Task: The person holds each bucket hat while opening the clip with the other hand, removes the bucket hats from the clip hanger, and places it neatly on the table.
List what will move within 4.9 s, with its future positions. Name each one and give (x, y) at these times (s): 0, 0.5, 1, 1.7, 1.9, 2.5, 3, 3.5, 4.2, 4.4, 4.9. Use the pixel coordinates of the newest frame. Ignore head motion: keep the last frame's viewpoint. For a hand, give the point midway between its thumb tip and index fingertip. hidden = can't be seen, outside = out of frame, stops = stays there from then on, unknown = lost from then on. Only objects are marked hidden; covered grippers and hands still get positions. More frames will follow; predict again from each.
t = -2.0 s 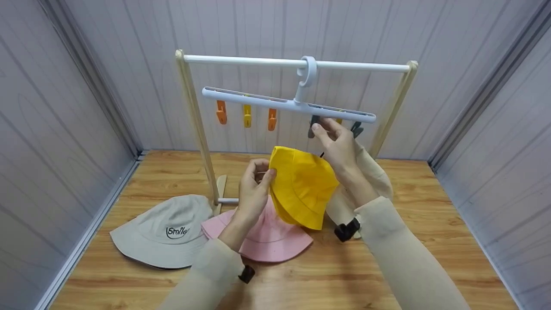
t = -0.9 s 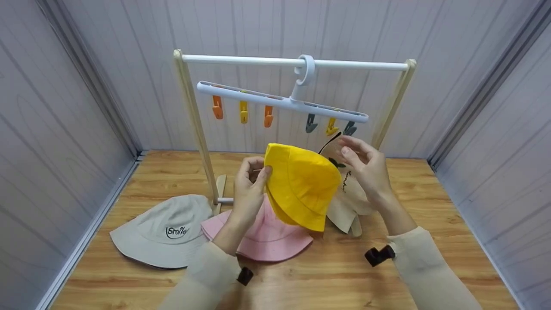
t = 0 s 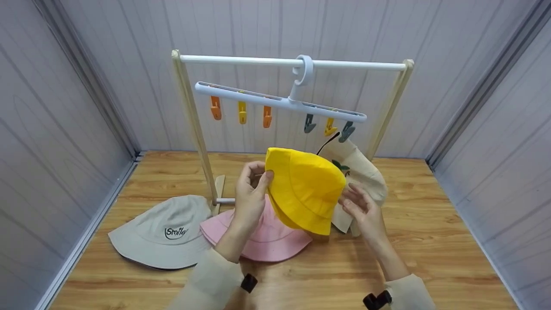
yellow bucket hat: (305, 189) (305, 192) (309, 197) (330, 212) (339, 218) (357, 240) (358, 246) (354, 238) (349, 234) stops
left hand: (268, 168) (268, 170) (269, 173) (281, 195) (286, 204) (300, 230) (303, 240) (301, 237) (294, 240) stops
right hand: (345, 190) (335, 199) (340, 204) (369, 206) (376, 208) (388, 224) (384, 227) (378, 218) (371, 210) stops

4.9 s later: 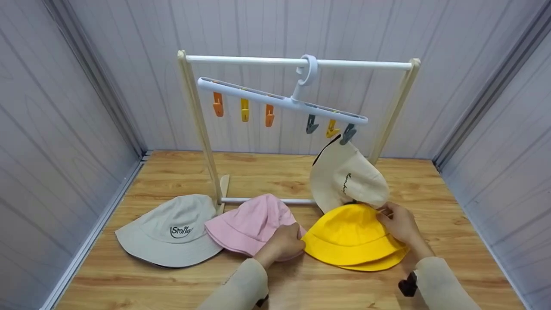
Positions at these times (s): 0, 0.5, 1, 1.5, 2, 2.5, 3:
left hand: (296, 242) (299, 242) (298, 229) (298, 185) (305, 161) (317, 151) (323, 150)
right hand: (375, 211) (379, 209) (388, 189) (392, 163) (382, 146) (371, 138) (367, 140)

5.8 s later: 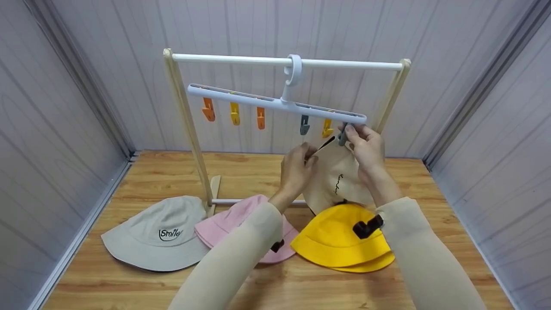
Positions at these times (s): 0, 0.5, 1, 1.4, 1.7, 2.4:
left hand: (314, 152) (313, 153) (311, 155) (307, 158) (305, 159) (299, 161)

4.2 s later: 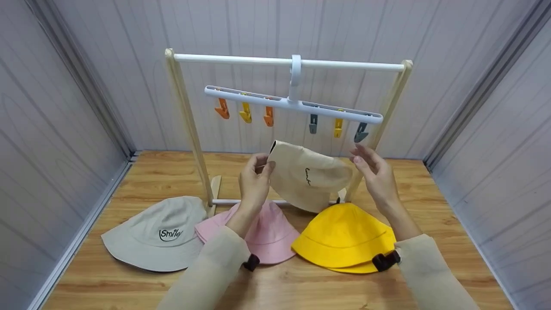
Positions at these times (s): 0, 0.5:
right hand: (354, 149) (357, 174)

